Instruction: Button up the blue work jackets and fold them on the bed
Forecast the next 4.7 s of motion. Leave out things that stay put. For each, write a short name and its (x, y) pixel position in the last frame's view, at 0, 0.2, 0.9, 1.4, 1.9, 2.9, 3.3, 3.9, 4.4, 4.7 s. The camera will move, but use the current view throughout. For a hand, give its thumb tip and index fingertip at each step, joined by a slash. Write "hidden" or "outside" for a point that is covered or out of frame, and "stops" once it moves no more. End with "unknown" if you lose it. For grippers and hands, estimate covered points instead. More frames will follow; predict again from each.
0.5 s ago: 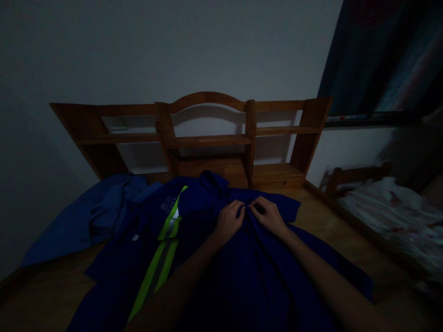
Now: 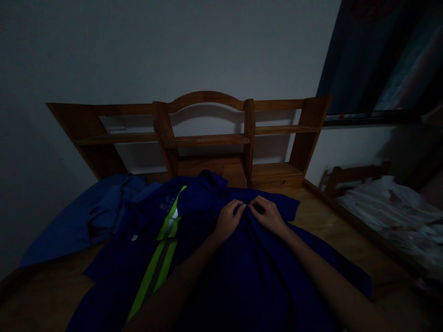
left hand: (244, 206)/(246, 206) (244, 206)/(246, 207) (245, 208)/(246, 205) (246, 207)/(245, 206) (227, 195)/(227, 196) (242, 209)/(249, 202) (241, 205)/(244, 202) stops
right hand: (252, 206)/(251, 208) (251, 207)/(250, 208) (252, 205)/(251, 207) (252, 208)/(248, 207) (272, 209)/(277, 203) (254, 197)/(252, 191) (252, 200)/(251, 197) (248, 207)/(246, 202) stops

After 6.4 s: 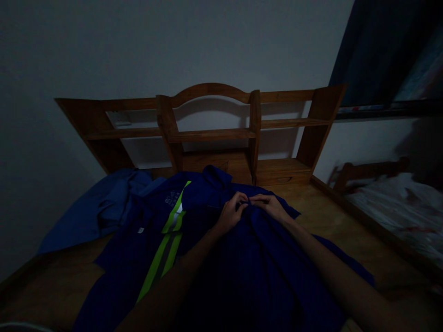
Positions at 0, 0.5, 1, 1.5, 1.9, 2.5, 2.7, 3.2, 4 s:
left hand: (246, 205)/(248, 200) (247, 203)/(245, 198) (246, 204)/(247, 201) (248, 206)/(249, 203) (245, 203)/(247, 201) (244, 204)/(247, 201) (241, 199)/(242, 197) (225, 192)/(224, 192) (234, 200)/(228, 184)
right hand: (254, 204)/(249, 200) (254, 201)/(251, 199) (253, 201)/(252, 200) (254, 201)/(253, 200) (252, 204)/(250, 200) (252, 207)/(251, 195) (253, 205)/(250, 195) (266, 194)/(258, 193) (252, 207)/(249, 193)

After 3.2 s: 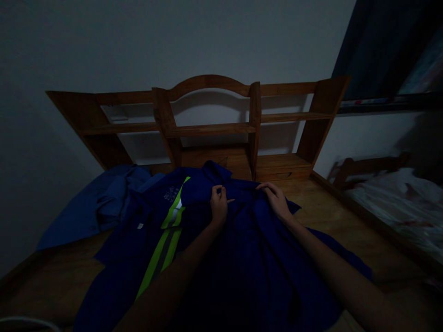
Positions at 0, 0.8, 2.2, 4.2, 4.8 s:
dark blue work jacket with reflective stripes: (223, 253) (225, 252) (199, 278) (107, 213) (109, 225)
left hand: (225, 188)/(224, 187) (233, 196)/(227, 179) (127, 170)/(133, 168) (122, 201)/(126, 187) (208, 188)/(211, 187)
right hand: (265, 189)/(258, 188) (252, 203)/(249, 188) unknown

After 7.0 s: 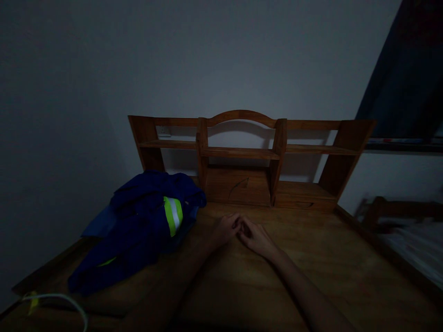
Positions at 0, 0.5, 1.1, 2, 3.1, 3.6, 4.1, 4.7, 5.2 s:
dark blue work jacket with reflective stripes: (145, 224) (145, 224) (145, 224) (145, 224) (151, 217) (162, 231) (294, 220) (333, 236) (337, 269)
left hand: (239, 225)/(240, 225) (239, 225)/(240, 225) (241, 229)/(240, 228) (242, 229)/(242, 227) (158, 204)/(143, 189) (181, 90)/(187, 76) (181, 91)/(178, 88) (176, 134)/(178, 126) (159, 49)/(169, 47)
right hand: (243, 233)/(240, 228) (243, 233)/(240, 230) (242, 234)/(241, 231) (244, 230)/(240, 230) (258, 228)/(257, 229) (224, 228)/(247, 190) (335, 157)/(332, 151) (386, 156)/(368, 161) unknown

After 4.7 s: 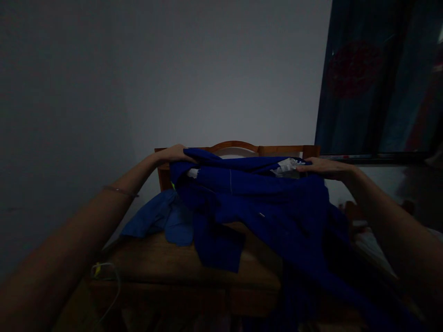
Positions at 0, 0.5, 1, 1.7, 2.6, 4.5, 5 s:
dark blue work jacket with reflective stripes: (273, 207) (270, 218) (254, 234) (264, 221) (233, 242) (221, 159) (233, 169)
left hand: (196, 162)/(196, 158) (194, 134)/(196, 129) (244, 146)/(241, 117) (240, 179)/(243, 183) (226, 155)/(233, 153) (162, 55)/(141, 10) (173, 79)/(163, 42)

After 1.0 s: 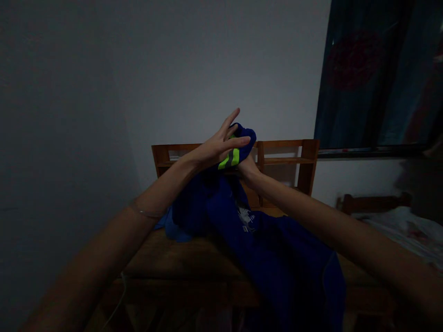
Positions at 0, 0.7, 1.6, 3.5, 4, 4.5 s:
dark blue work jacket with reflective stripes: (256, 231) (265, 217) (235, 239) (222, 157) (233, 166) (232, 238)
left hand: (245, 143)/(241, 113) (240, 176)/(244, 179) (226, 153)/(233, 150) (158, 48)/outside (169, 74)/(157, 35) (219, 192)/(217, 181)

